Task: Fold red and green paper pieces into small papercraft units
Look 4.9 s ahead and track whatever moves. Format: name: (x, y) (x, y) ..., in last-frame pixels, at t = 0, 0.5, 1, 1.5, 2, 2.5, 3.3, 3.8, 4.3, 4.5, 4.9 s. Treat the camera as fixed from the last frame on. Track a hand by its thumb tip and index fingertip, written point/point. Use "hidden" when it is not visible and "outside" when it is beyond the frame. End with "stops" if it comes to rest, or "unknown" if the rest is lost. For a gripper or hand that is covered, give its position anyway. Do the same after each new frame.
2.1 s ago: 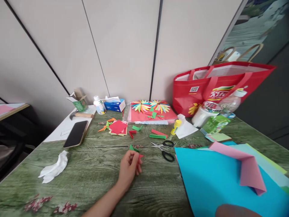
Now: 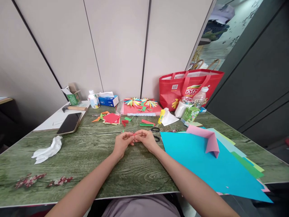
small folded red paper piece: (134, 136) (133, 135) (132, 134) (136, 132) (136, 133) (134, 132) (136, 128) (139, 130) (140, 140) stops
small folded green paper piece: (123, 132) (123, 132) (123, 132) hidden hidden hidden (127, 134) (128, 131) (133, 132) stops
left hand: (136, 137)/(134, 136) (136, 137)/(133, 133) (136, 137)/(136, 137) (135, 134)/(134, 136) (136, 134)/(135, 135) (136, 136)/(133, 133) (127, 137)/(130, 132) (128, 135)/(128, 131) (132, 135)/(132, 132) (133, 135)/(133, 134) (135, 137)/(135, 134)
right hand: (134, 137)/(135, 135) (137, 132)/(137, 135) (135, 133)/(136, 135) (139, 130)/(136, 133) (136, 134)/(137, 133) (137, 133)/(136, 133) (137, 131)/(136, 129) (139, 130)/(140, 133) (137, 131)/(135, 131) (135, 133)/(133, 133) (135, 134)/(135, 134)

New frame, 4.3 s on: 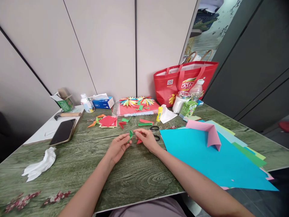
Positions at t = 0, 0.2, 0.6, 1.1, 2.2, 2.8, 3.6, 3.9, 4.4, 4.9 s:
small folded red paper piece: (139, 142) (139, 142) (139, 142) (139, 142) (134, 136) (129, 138) (131, 140) (131, 140) (131, 145) (130, 144)
small folded green paper piece: (131, 134) (131, 136) (132, 134) (132, 138) (125, 138) (130, 143) (131, 140) stops
left hand: (131, 138)/(130, 135) (132, 138)/(132, 136) (134, 139)/(134, 136) (134, 140)/(132, 139) (129, 135)/(126, 136) (131, 138)/(130, 137) (132, 139)/(132, 140) (133, 140)/(131, 138) (134, 140)/(134, 140) (133, 139)/(133, 141)
right hand: (136, 133)/(133, 133) (134, 136)/(132, 135) (134, 136)/(134, 137) (133, 138)/(134, 137) (136, 134)/(136, 130) (132, 139)/(132, 138) stops

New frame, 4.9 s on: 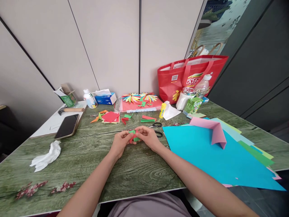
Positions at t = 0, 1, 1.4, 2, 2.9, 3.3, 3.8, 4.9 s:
small folded red paper piece: (132, 139) (135, 132) (134, 131) (133, 131) (137, 137) (133, 135) (132, 135) (136, 134)
small folded green paper piece: (134, 135) (131, 132) (130, 131) (130, 131) (135, 135) (138, 131) (137, 131) (132, 132)
left hand: (136, 134)/(135, 137) (134, 133)/(132, 135) (133, 133)/(130, 130) (134, 133)/(130, 127) (138, 139)/(135, 138) (138, 140)/(136, 135) (138, 139)/(135, 134) (136, 135)/(134, 136)
right hand: (136, 134)/(135, 131) (135, 136)/(139, 135) (135, 136)/(135, 135) (135, 138)/(132, 138) (134, 144)/(135, 135) (136, 140)/(137, 134) (136, 139)/(136, 134) (135, 141)/(134, 131)

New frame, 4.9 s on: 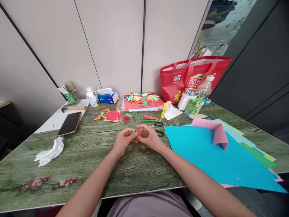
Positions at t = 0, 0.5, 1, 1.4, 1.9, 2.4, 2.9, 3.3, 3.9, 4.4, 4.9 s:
small folded red paper piece: (138, 133) (133, 136) (132, 136) (132, 135) (136, 136) (134, 136) (134, 136) (133, 137) (134, 138) (134, 140) (134, 141)
small folded green paper piece: (134, 130) (136, 133) (136, 134) (137, 132) (140, 131) (138, 131) (137, 132) (138, 133) (137, 135) (138, 138) (137, 139)
right hand: (137, 139)/(136, 129) (138, 137)/(136, 134) (137, 138)/(138, 134) (138, 135)/(138, 131) (141, 132)/(142, 131) (139, 133)/(139, 129) (139, 135)/(138, 130) (140, 134)/(139, 132) (139, 136)/(139, 134) (140, 138)/(138, 137) (140, 141)/(138, 139)

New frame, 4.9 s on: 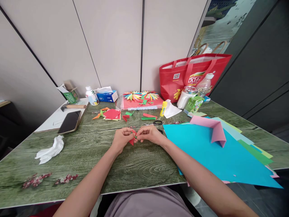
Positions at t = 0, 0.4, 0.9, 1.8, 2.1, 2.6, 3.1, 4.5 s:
small folded red paper piece: (132, 139) (133, 140) (131, 128) (131, 133) (132, 135) (136, 131) (138, 131) (132, 129)
small folded green paper piece: (136, 137) (137, 136) (134, 132) (135, 131) (136, 132) (133, 130) (134, 129) (136, 127)
left hand: (138, 134)/(136, 133) (139, 135)/(137, 134) (135, 131)/(132, 128) (136, 131)/(135, 131) (136, 131)/(136, 132) (137, 134)/(135, 130) (137, 135)/(135, 134) (136, 132)/(136, 133)
right hand: (138, 139)/(137, 137) (137, 140)/(139, 132) (135, 136)/(137, 139) (135, 133)/(137, 137) (135, 134)/(137, 133) (135, 138)/(137, 134) (136, 138)/(137, 135) (137, 131)/(138, 129)

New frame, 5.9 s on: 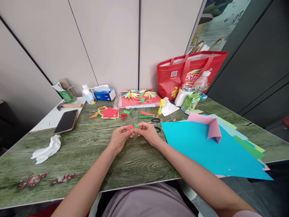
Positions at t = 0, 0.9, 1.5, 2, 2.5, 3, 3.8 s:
right hand: (134, 131)/(136, 128) (136, 127)/(135, 124) (134, 133)/(131, 124) (135, 132)/(130, 124) (135, 131)/(130, 124) (136, 127)/(136, 126) (136, 127)/(136, 128)

